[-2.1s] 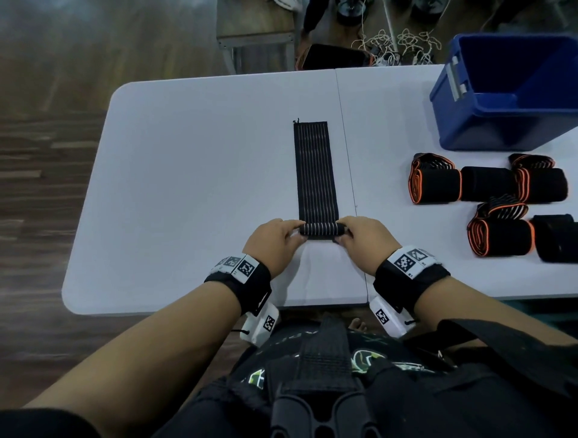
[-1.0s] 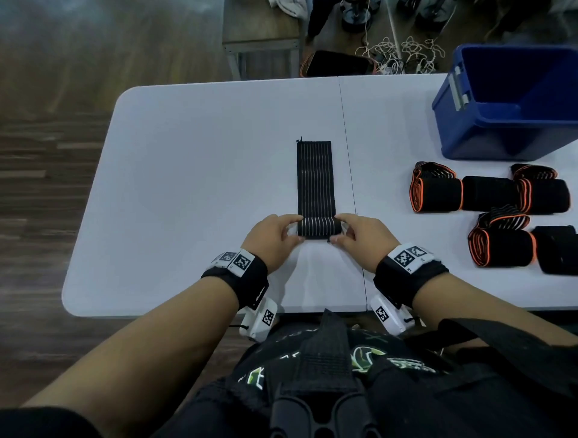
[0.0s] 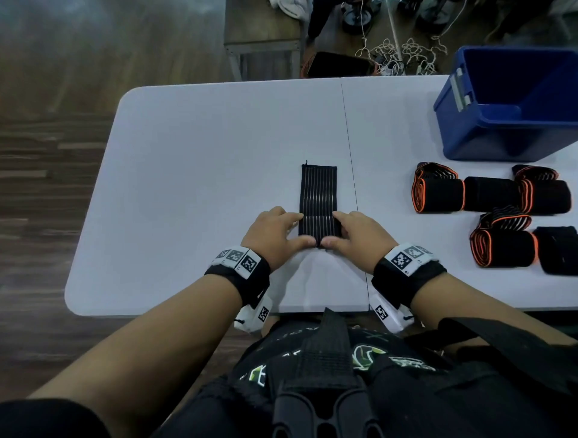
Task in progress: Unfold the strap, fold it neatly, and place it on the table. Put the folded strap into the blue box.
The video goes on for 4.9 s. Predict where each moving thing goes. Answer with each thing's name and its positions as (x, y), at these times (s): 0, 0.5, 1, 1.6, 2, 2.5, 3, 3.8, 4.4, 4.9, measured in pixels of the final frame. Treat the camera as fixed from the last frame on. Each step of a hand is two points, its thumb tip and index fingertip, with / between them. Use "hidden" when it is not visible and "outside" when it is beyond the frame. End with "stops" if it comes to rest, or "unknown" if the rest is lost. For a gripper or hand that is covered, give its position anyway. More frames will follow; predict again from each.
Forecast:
black strap with white stripes: (319, 210) (318, 218) (311, 217) (315, 217) (378, 241) (435, 255) (436, 250) stops
left hand: (316, 240)/(304, 218) (310, 224)/(296, 245) (302, 230)/(285, 223) (306, 234)/(314, 209) (353, 217)/(355, 208) (434, 189)/(440, 172) (432, 193)/(436, 174) (492, 103)/(478, 88) (483, 98)/(472, 83) (484, 108)/(471, 85)
right hand: (325, 239)/(332, 221) (334, 216)/(347, 235) (316, 218)/(331, 210) (320, 224)/(334, 188) (393, 240)/(401, 235) (447, 257)/(463, 260) (454, 247)/(468, 252) outside (576, 250)/(553, 219) (566, 252)/(553, 236)

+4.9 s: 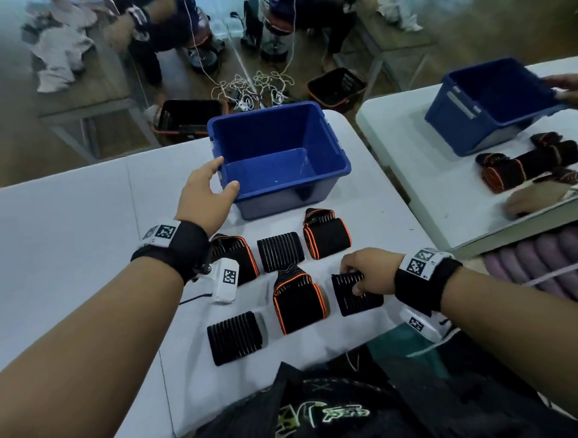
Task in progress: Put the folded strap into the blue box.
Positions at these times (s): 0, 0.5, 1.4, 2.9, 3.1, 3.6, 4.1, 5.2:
black strap with white stripes: (356, 293) (289, 164) (257, 200) (246, 197) stops
black strap with white stripes: (281, 251) (281, 251) (281, 251) (274, 252) (280, 244) (255, 158) (237, 162) (242, 179)
left hand: (234, 183)/(222, 159) (241, 198)/(216, 168) (245, 199)/(216, 166) stops
right hand: (355, 290)/(346, 275) (288, 163)/(279, 145) (248, 200)/(252, 192) (283, 258)/(267, 235) (289, 249)/(271, 229) (259, 146)/(242, 116) (244, 168)/(234, 141) (243, 175)/(241, 167)

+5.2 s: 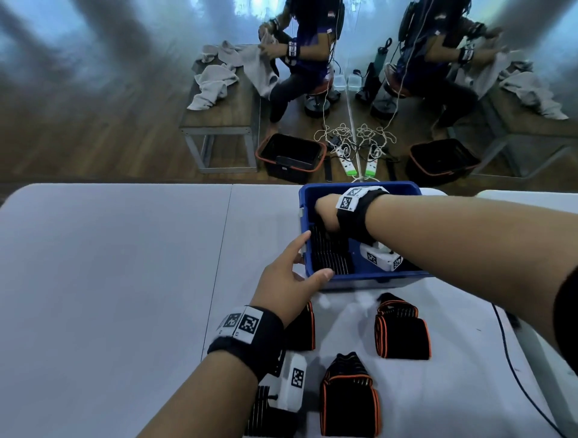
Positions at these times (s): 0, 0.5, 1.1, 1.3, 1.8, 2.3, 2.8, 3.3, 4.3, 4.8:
black strap with white stripes: (269, 417) (269, 417) (267, 413) (261, 409) (261, 415) (350, 258) (327, 243) stops
blue plastic box: (366, 235) (366, 235) (367, 239) (361, 240) stops
left hand: (330, 269)/(309, 228) (313, 235)/(308, 221) (309, 229)/(309, 197) (303, 230)/(305, 194) (303, 231)/(302, 194) (303, 225)/(297, 192) stops
right hand: (329, 237)/(330, 228) (372, 266)/(363, 241) (280, 429)/(278, 399) (264, 428)/(265, 384) outside/(262, 400) (354, 265)/(344, 243) (333, 240)/(325, 236) (324, 247)/(325, 235) (406, 354)/(389, 300) (405, 349)/(396, 314)

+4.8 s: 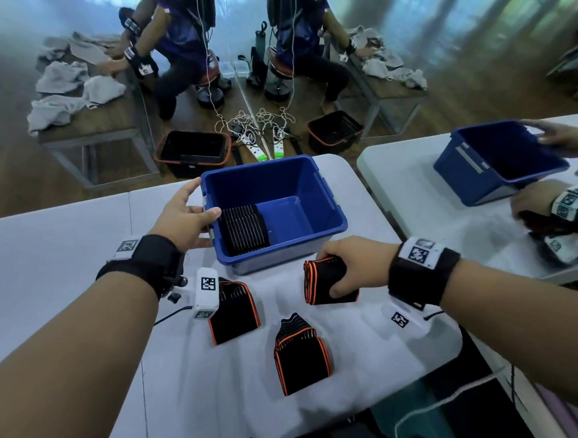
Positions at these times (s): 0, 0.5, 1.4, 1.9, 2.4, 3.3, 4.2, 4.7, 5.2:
black strap with orange edges: (329, 280) (292, 217) (288, 232) (282, 235) stops
black strap with orange edges: (302, 358) (302, 358) (302, 358) (297, 357) (292, 361) (295, 259) (269, 207) (268, 207) (252, 228)
right hand: (333, 293)/(320, 267) (297, 222)/(286, 205) (288, 223)/(276, 205) (302, 365)/(283, 323) (305, 382)/(279, 329) (303, 269)/(297, 241) (279, 213)/(273, 207) (275, 217)/(272, 208) (265, 209)/(252, 187)

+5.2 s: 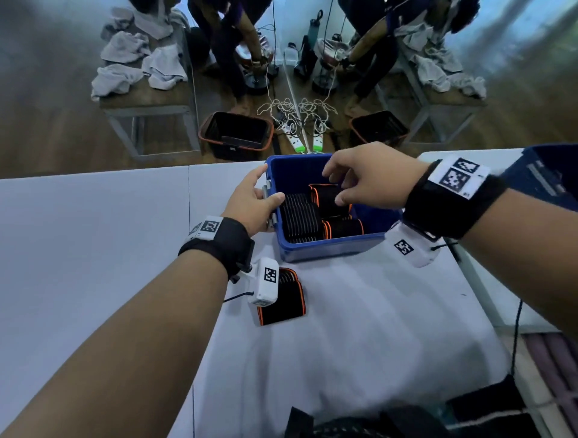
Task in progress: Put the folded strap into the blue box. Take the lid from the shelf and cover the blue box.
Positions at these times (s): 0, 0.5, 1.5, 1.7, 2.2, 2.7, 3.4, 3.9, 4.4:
black strap with orange edges: (284, 299) (278, 299) (332, 311) (327, 309) (372, 228) (343, 236) (338, 234) (343, 227) (343, 227)
blue plastic box: (332, 207) (334, 205) (330, 207) (330, 208) (325, 218) (325, 235) (326, 234) (329, 239) hidden
left hand: (280, 196)/(268, 165) (279, 200)/(272, 167) (281, 199)/(276, 169) (280, 200)/(274, 168) (278, 211)/(272, 178) (273, 229)/(264, 194) (273, 227)/(260, 193) (288, 236)/(266, 195) unknown
right hand: (336, 202)/(325, 177) (283, 326)/(276, 271) (344, 332)/(337, 303) (341, 326)/(334, 307) (377, 238)/(370, 219) (358, 235)/(334, 223) (344, 237)/(331, 216) (372, 239)/(371, 200) unknown

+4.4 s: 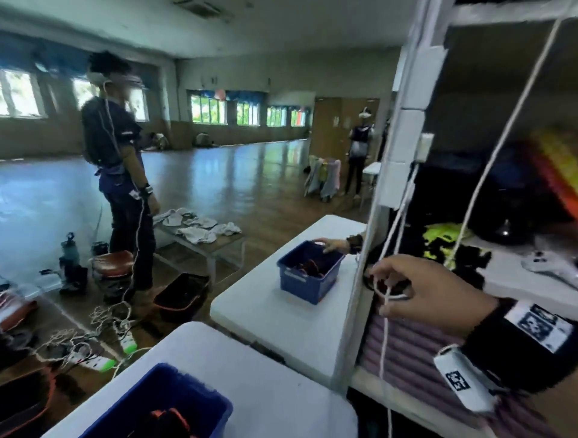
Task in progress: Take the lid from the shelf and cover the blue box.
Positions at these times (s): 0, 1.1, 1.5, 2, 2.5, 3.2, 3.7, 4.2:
blue lid with black handle: hidden outside hidden hidden hidden hidden hidden (255, 421)

